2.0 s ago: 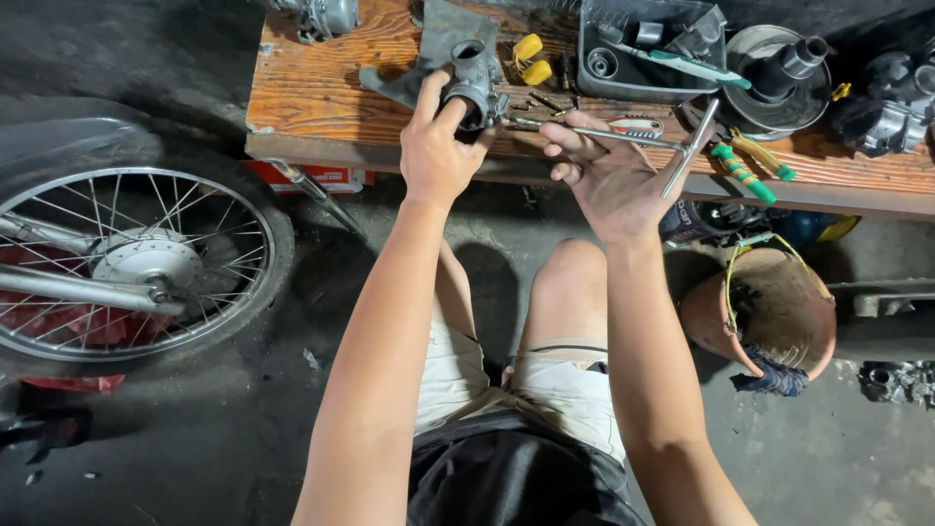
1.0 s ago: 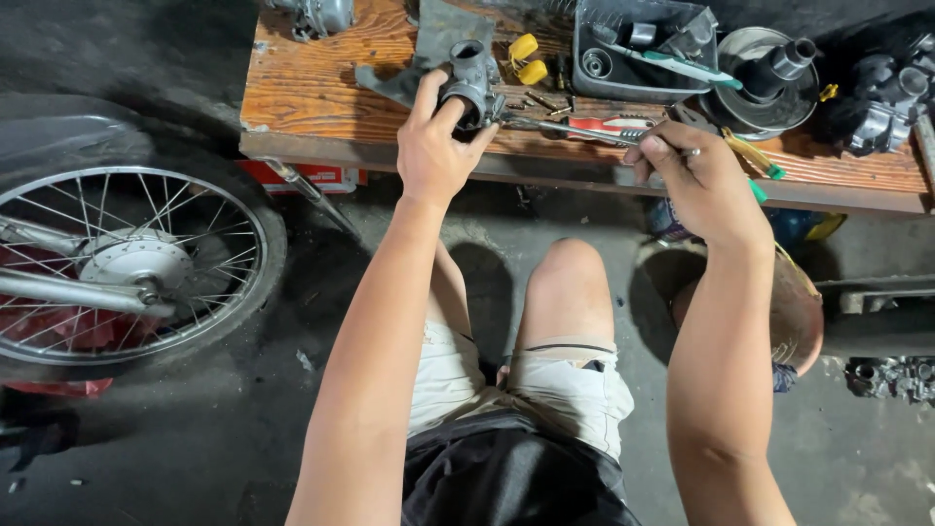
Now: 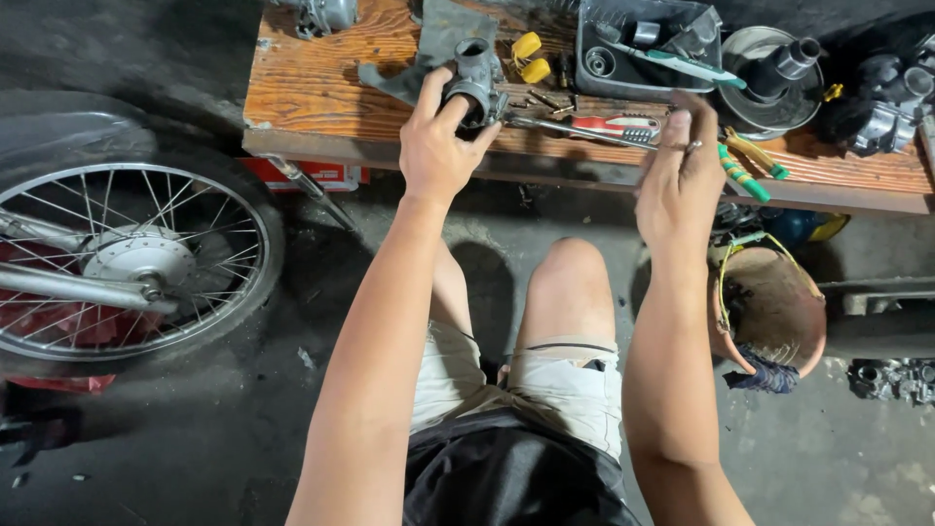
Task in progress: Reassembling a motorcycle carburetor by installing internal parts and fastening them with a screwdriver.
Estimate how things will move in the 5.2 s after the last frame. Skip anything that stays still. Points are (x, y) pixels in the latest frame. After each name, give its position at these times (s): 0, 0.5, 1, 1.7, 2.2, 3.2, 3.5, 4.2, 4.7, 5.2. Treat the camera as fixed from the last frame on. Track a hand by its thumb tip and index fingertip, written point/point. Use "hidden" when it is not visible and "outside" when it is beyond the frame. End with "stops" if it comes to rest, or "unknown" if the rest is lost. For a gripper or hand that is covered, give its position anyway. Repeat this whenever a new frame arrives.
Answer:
metal T-handle socket wrench: (611, 137) (599, 158) (596, 157) (595, 151) (596, 150) (597, 160) (603, 151) (596, 154) (597, 148) (600, 155)
right hand: (685, 117)/(670, 94) (620, 169)/(615, 170) (613, 176)/(617, 160) (616, 172)/(619, 151) (617, 170)/(620, 152) (614, 173)/(614, 157) (619, 164)/(623, 152) (617, 170)/(618, 162) (619, 163)/(624, 152) (614, 157)/(614, 145)

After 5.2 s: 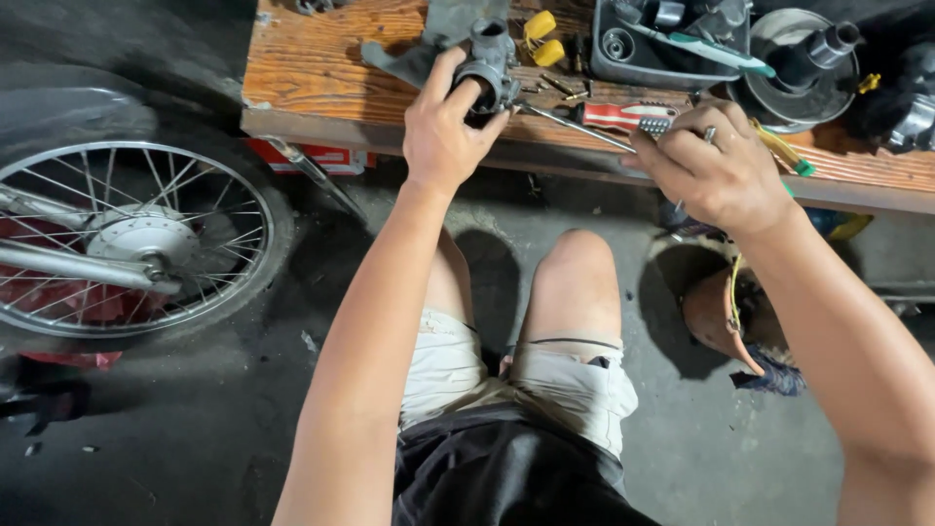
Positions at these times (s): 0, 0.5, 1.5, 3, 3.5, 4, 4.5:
metal T-handle socket wrench: (615, 142) (606, 158) (577, 183) (594, 173) (601, 163) (592, 173) (600, 160)
right hand: (629, 144)/(630, 131) (623, 174)/(633, 163) (607, 199)/(587, 193) (615, 182)/(600, 188) (621, 185)/(623, 162) (619, 183)/(600, 186) (629, 167)/(618, 174)

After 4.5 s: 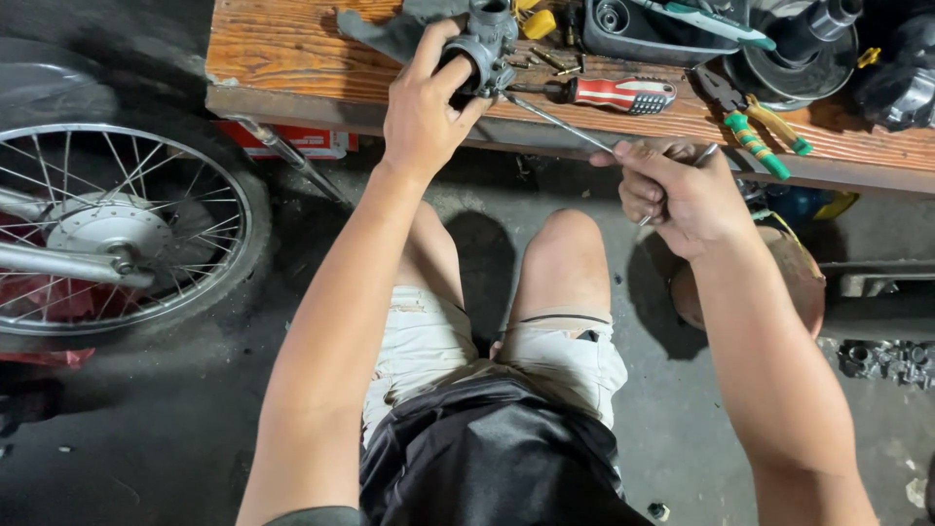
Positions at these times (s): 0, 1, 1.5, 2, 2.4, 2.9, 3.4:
metal T-handle socket wrench: (598, 143) (602, 135) (600, 140) (601, 139) (608, 134) (608, 134) (615, 128)
right hand: (628, 150)/(616, 157) (626, 144)/(624, 128) (623, 159)/(622, 145) (617, 163)/(616, 138) (650, 126)/(690, 156) (647, 143)/(639, 142) (711, 123)/(704, 78)

